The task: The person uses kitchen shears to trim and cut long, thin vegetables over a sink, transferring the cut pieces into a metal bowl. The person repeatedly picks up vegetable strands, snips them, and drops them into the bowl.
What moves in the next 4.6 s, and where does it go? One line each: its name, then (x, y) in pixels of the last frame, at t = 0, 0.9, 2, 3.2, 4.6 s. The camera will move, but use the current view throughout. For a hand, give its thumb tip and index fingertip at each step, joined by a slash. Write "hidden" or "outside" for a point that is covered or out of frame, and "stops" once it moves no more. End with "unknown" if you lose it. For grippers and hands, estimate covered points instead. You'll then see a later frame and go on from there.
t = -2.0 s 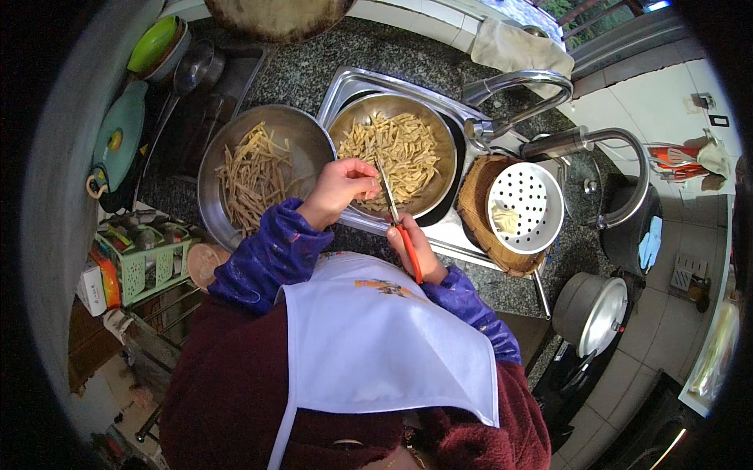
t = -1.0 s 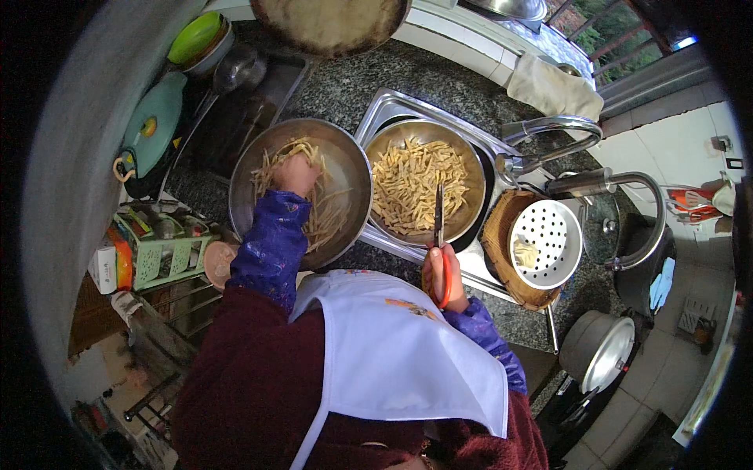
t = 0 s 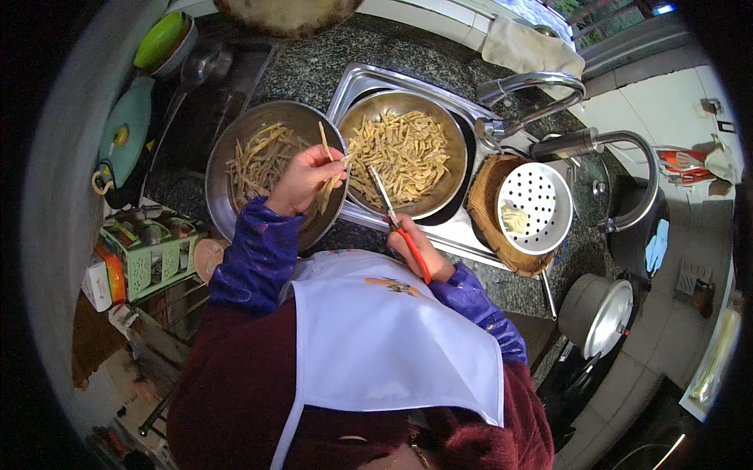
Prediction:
orange-handled kitchen shears: (395, 221) (425, 207) (410, 216) (408, 218) (421, 210)
bunch of pale vegetable strips: (329, 168) (372, 178) (375, 168) (377, 162) hidden
left hand: (340, 164)/(340, 159) (378, 180)/(379, 170) (383, 166)/(380, 158) (387, 165)/(382, 157) (323, 153)/(314, 157)
right hand: (390, 237)/(387, 223) (415, 216)/(407, 215) (407, 224)/(398, 219) (400, 229)/(398, 223) (417, 218)/(408, 220)

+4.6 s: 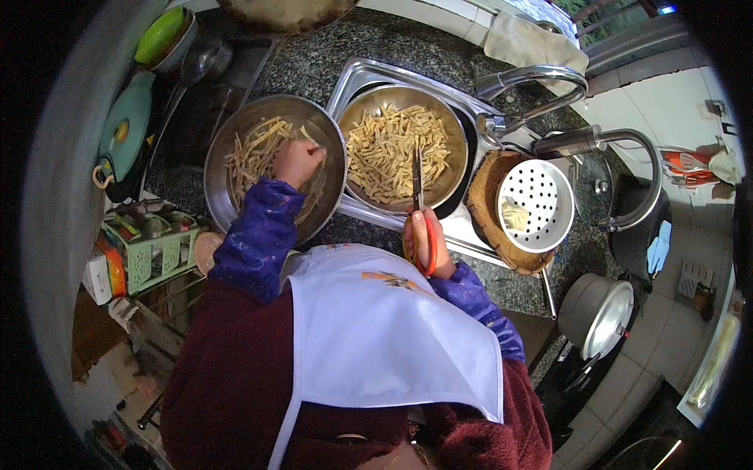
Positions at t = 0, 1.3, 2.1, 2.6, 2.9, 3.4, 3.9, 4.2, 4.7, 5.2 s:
orange-handled kitchen shears: (420, 206) (416, 203) (398, 210) (410, 201) (414, 202) (408, 202) (412, 204) (418, 202) (415, 204) (412, 208)
bunch of pale vegetable strips: hidden hidden (332, 164) (382, 172) (382, 169) (385, 171) (385, 178) (382, 161) (383, 182) hidden
left hand: (323, 147)/(313, 151) (338, 135)/(337, 134) (342, 144)/(345, 141) (377, 175)/(380, 173) (377, 173)/(379, 173) (378, 178)/(377, 182) (375, 184)/(374, 187) (377, 172)/(378, 172) (389, 173)/(389, 172) (370, 158)/(370, 137)
right hand: (416, 213)/(407, 215) (406, 212)/(402, 213) (389, 221)/(388, 213) (397, 211)/(397, 209) (403, 210)/(401, 209) (404, 209)/(397, 215) (411, 212)/(396, 210) (414, 212)/(400, 210) (405, 215)/(399, 216) (412, 214)/(399, 209)

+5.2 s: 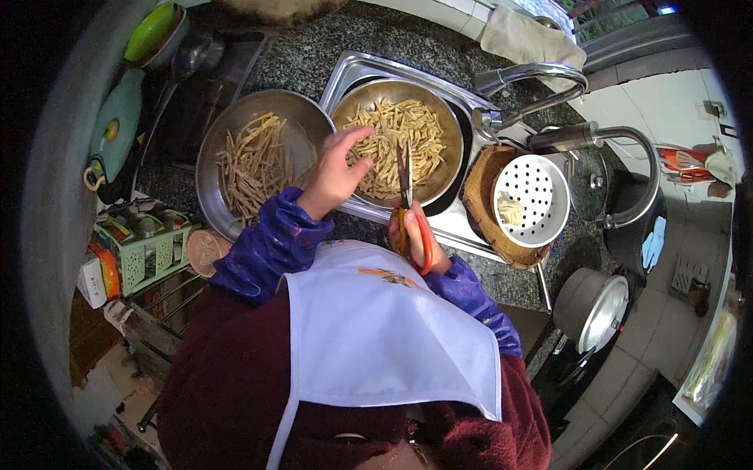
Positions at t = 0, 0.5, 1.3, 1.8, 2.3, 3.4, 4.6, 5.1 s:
bunch of pale vegetable strips: hidden (327, 139) (362, 152) (374, 161) (360, 132) hidden hidden hidden
left hand: (365, 153)/(364, 132) (330, 149)/(325, 146) (360, 149)/(368, 145) (378, 151)/(376, 147) (362, 130)/(364, 113) (301, 162)/(293, 161) (379, 168)/(383, 167) (267, 134)/(266, 125)

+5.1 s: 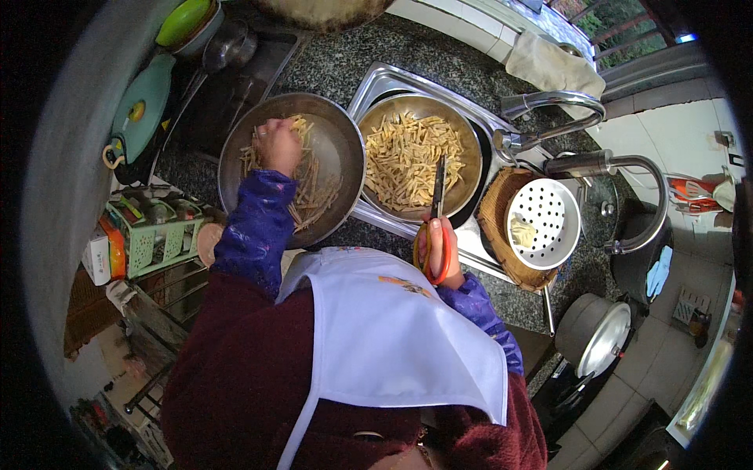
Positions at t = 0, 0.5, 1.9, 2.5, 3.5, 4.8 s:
orange-handled kitchen shears: (437, 215) (419, 213) (432, 215) (434, 213) (414, 216) (429, 213)
left hand: (294, 135)/(295, 126) (361, 151)/(369, 153) (409, 179)/(408, 144) (297, 142)/(296, 139) (386, 166)/(388, 157) (398, 175)/(398, 175)
right hand: (436, 220)/(423, 221) (411, 224)/(407, 217) (422, 221)/(418, 221) (430, 220)/(422, 222) (405, 227)/(403, 226) (419, 220)/(414, 219)

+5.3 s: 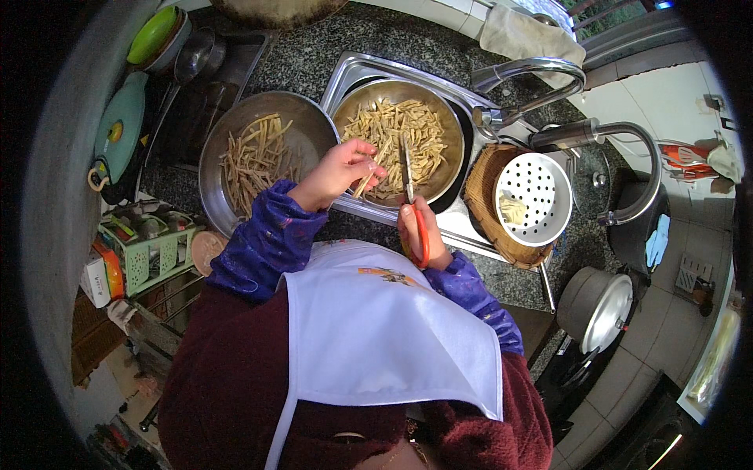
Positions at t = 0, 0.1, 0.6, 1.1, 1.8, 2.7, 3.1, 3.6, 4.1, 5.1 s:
orange-handled kitchen shears: (412, 199) (401, 201) (408, 199) (401, 206) (400, 206) (412, 201) (394, 201) (404, 194) (397, 202) (415, 198)
bunch of pale vegetable strips: hidden hidden hidden hidden hidden hidden (331, 131) (371, 158) (376, 152) hidden
left hand: (374, 163)/(377, 155) (375, 160)/(375, 151) (377, 167)/(378, 165) (382, 165)/(381, 166) (382, 165)/(384, 168) (274, 134)/(275, 133) (327, 134)/(330, 130) (368, 157)/(371, 155) (375, 153)/(377, 156) (313, 148)/(308, 147)

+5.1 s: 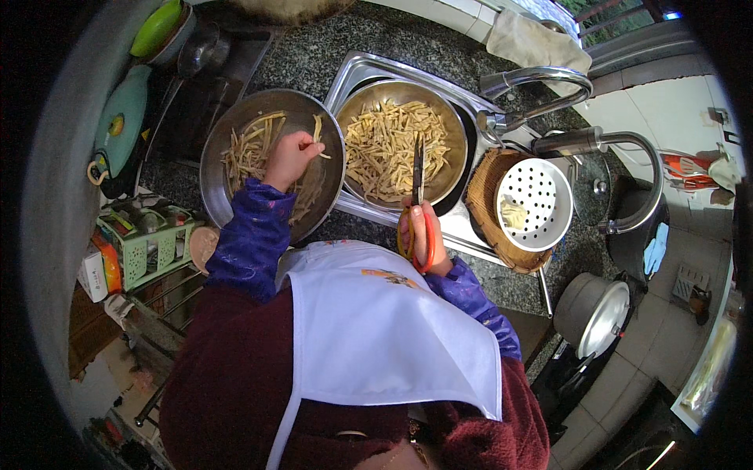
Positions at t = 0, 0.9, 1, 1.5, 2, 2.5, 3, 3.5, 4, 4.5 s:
orange-handled kitchen shears: (418, 201) (407, 199) (411, 199) (419, 197) (406, 205) (420, 200) (406, 205) (401, 207) (425, 208) (429, 214)
bunch of pale vegetable strips: (318, 135) (380, 164) (383, 165) (399, 156) (391, 158) hidden hidden hidden hidden hidden
bunch of pale vegetable strips: hidden hidden hidden hidden hidden hidden (334, 131) (380, 160) hidden hidden
left hand: (317, 147)/(311, 146) (374, 152)/(383, 156) (370, 144)/(380, 144) (388, 170)/(389, 172) (388, 166)/(387, 169) (295, 145)/(299, 140) (329, 141)/(332, 141) (380, 162)/(379, 166) (378, 130)/(378, 122) (374, 211)/(370, 208)
right hand: (415, 207)/(404, 207) (398, 208)/(393, 206) (402, 206)/(396, 206) (409, 203)/(404, 204) (397, 211)/(393, 210) (417, 204)/(406, 204) (399, 214)/(393, 211) (390, 217)/(391, 211) (422, 213)/(410, 215) (423, 218)/(417, 224)

